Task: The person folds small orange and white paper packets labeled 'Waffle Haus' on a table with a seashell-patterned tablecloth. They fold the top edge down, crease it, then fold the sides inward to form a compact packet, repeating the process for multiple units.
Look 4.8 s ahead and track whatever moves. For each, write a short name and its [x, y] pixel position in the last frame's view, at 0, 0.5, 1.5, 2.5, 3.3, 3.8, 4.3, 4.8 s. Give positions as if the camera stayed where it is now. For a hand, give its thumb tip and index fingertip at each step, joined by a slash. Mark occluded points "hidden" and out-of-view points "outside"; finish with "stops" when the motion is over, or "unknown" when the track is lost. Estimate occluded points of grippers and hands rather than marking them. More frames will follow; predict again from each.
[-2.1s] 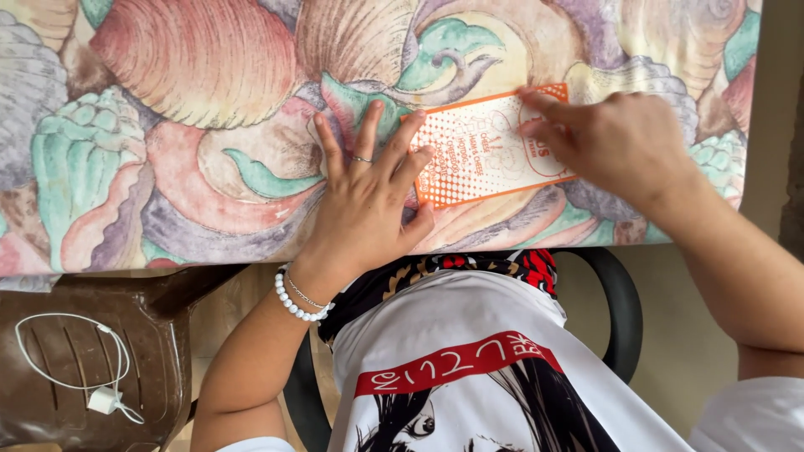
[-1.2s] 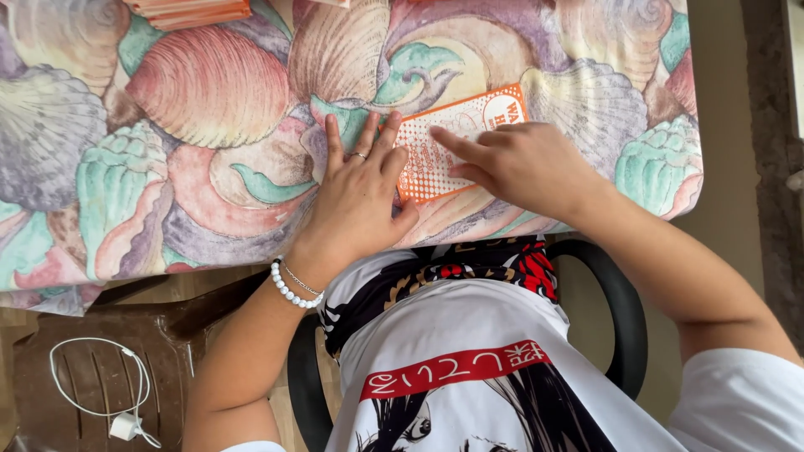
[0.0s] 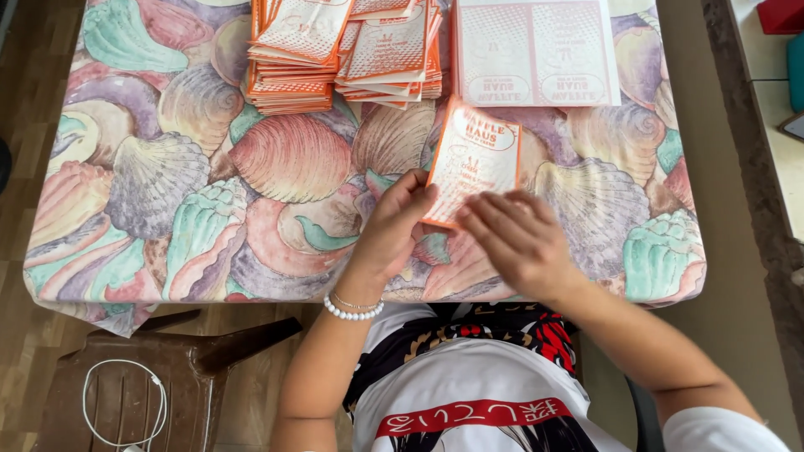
folded orange and white Waffle Haus packet: [475, 167] [301, 26] stops
small bunch of unfolded Waffle Haus paper sheets: [534, 53] [534, 53] [538, 25] [562, 34] [566, 38] [573, 38] [560, 47] [496, 193]
left hand: [438, 185]/[444, 184] [423, 236]/[423, 226] [475, 157]/[474, 147] [506, 76]/[495, 52] [481, 87]/[495, 98] [508, 93]/[499, 48] [452, 80]/[481, 106] [450, 170]/[445, 170]
right hand: [463, 232]/[457, 216] outside [524, 82]/[537, 73] [541, 79]/[538, 38] [563, 79]/[549, 86] [537, 82]/[524, 90] [559, 86]/[546, 95] [539, 238]/[580, 191]

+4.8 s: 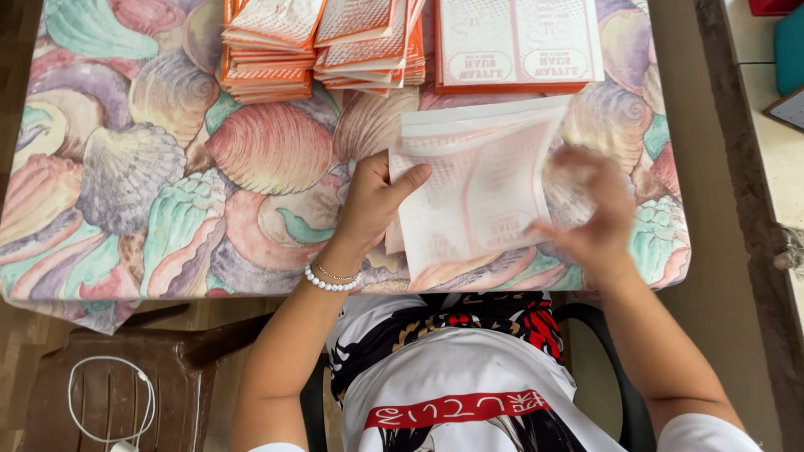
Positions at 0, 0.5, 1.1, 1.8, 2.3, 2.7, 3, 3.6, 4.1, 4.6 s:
small bunch of unfolded Waffle Haus paper sheets: [475, 188] [481, 150] [472, 152] [478, 152] [479, 145] [490, 152] [482, 147] [476, 152] [473, 155] [466, 146]
left hand: [434, 162]/[429, 162] [400, 145]/[399, 155] [384, 155]/[381, 149] [386, 162]/[389, 158] [384, 160]/[393, 155] [387, 163]/[396, 158] [389, 161]/[396, 156] [388, 161]/[391, 174] [390, 164]/[382, 141] [371, 152]/[383, 147]
right hand: [524, 230]/[565, 182] [545, 144]/[566, 129] [519, 165]/[580, 104] [536, 158]/[577, 114] [529, 158]/[569, 114] [541, 155]/[583, 111] [535, 158]/[576, 111] [486, 127]/[500, 94] [485, 104]/[482, 113] [546, 141]/[557, 70]

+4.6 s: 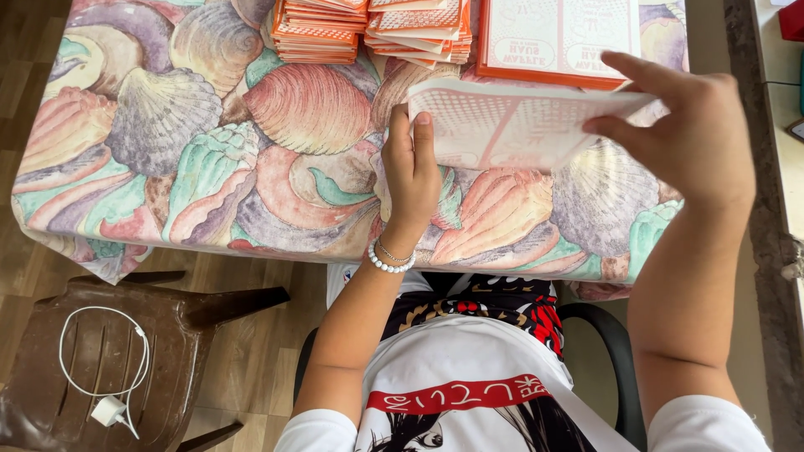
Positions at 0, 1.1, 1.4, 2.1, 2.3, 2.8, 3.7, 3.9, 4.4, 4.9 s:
small bunch of unfolded Waffle Haus paper sheets: [513, 123] [513, 121] [506, 138] [513, 201] [512, 201] stops
left hand: [421, 117]/[430, 115] [425, 119]/[427, 126] [434, 137]/[439, 149] [444, 140]/[452, 137] [442, 143]/[449, 141] [447, 155]/[438, 154] [435, 155]/[434, 164] [423, 151]/[424, 169] [432, 161]/[437, 151] [444, 157]/[440, 158]
right hand: [589, 127]/[612, 57] [532, 77]/[527, 71] [548, 93]/[545, 97] [508, 137]/[503, 137] [507, 135]/[499, 135] [498, 149]/[508, 153] [502, 166]/[473, 155] [500, 169]/[466, 151] [498, 171]/[467, 153] [498, 170]/[473, 152]

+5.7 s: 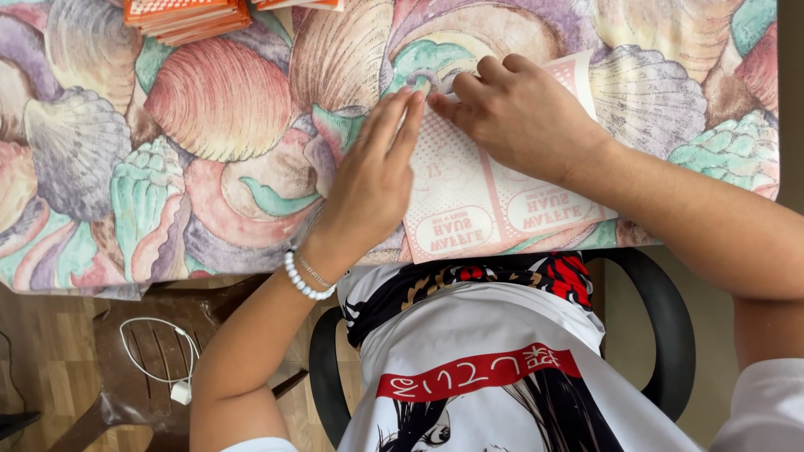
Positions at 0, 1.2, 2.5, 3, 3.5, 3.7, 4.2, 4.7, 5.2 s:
small bunch of unfolded Waffle Haus paper sheets: [492, 163] [491, 162] [492, 157] [488, 157] [487, 160] [487, 161] [519, 156] [536, 88] [502, 177]
left hand: [399, 151]/[422, 98] [433, 127]/[462, 79] [462, 128]/[489, 71] [458, 122]/[495, 75] [498, 112]/[518, 66] [491, 108]/[516, 69] [537, 77]/[514, 79] [423, 122]/[420, 65] [392, 141]/[388, 185]
right hand: [464, 112]/[441, 99] [503, 89]/[520, 85] [538, 71]/[559, 81] [561, 65]/[564, 62] [579, 71]/[537, 68] [629, 59]/[579, 58] [718, 56]/outside [553, 64]/outside [578, 72]/outside

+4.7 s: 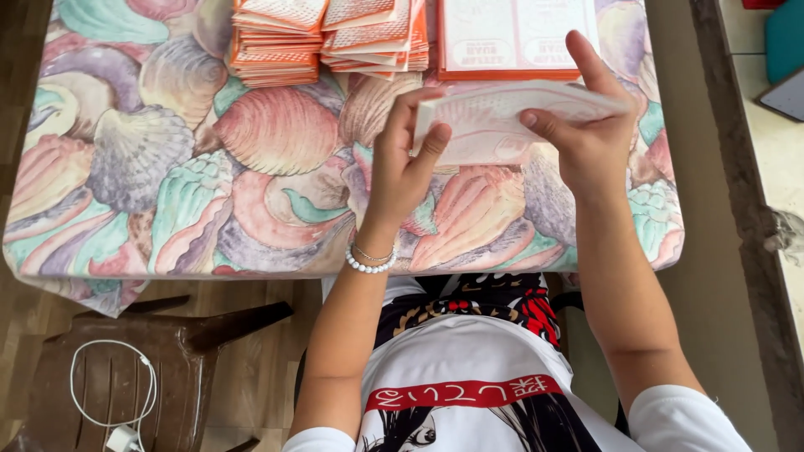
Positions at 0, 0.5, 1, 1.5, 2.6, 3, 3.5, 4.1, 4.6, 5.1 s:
small bunch of unfolded Waffle Haus paper sheets: [515, 122] [498, 160] [476, 181] [463, 186] [465, 185] [466, 183] [463, 188] [462, 189] [460, 190] [454, 190]
left hand: [445, 127]/[443, 97] [419, 142]/[407, 181] [407, 135]/[399, 175] [400, 164]/[396, 138] [405, 164]/[396, 132] [407, 162]/[391, 134] [407, 163]/[391, 137] [407, 172]/[390, 149] [407, 157]/[411, 128] [407, 164]/[404, 128]
right hand: [524, 113]/[576, 40] [544, 90]/outside [399, 105]/[402, 104] [395, 124]/[395, 124] [404, 130]/[397, 129] [402, 132]/[422, 141] [419, 131]/[434, 132] [422, 136]/[430, 137] [426, 137]/[425, 132] [452, 130]/[461, 133]

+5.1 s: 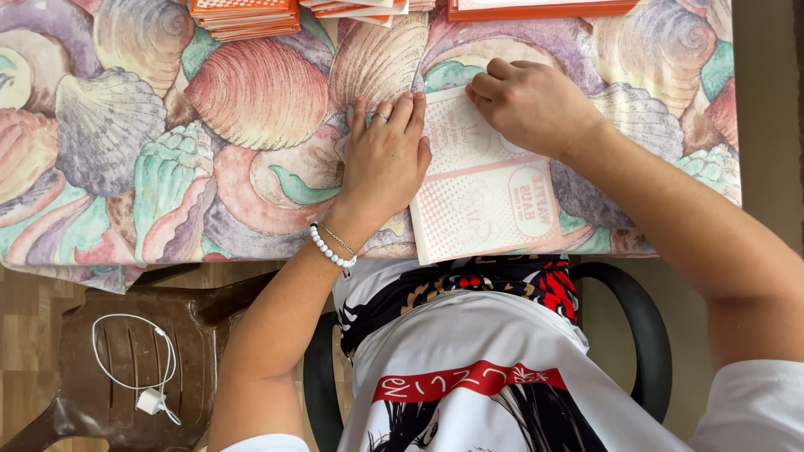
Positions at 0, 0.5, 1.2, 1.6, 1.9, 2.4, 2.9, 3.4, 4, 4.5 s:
left hand: [425, 139]/[422, 95] [421, 142]/[427, 100] [420, 99]/[438, 88] [433, 130]/[439, 96] [436, 135]/[438, 99] [458, 145]/[435, 94] [455, 131]/[450, 90] [469, 128]/[446, 92] [479, 136]/[471, 83] [478, 130]/[472, 83]
right hand: [480, 93]/[490, 96] [480, 99]/[477, 98] [514, 74]/[504, 83] [509, 89]/[517, 103] [509, 88]/[528, 112] [525, 97]/[485, 87] [508, 102]/[476, 93] [499, 93]/[485, 90] [515, 78]/[537, 95] [501, 91]/[505, 88]

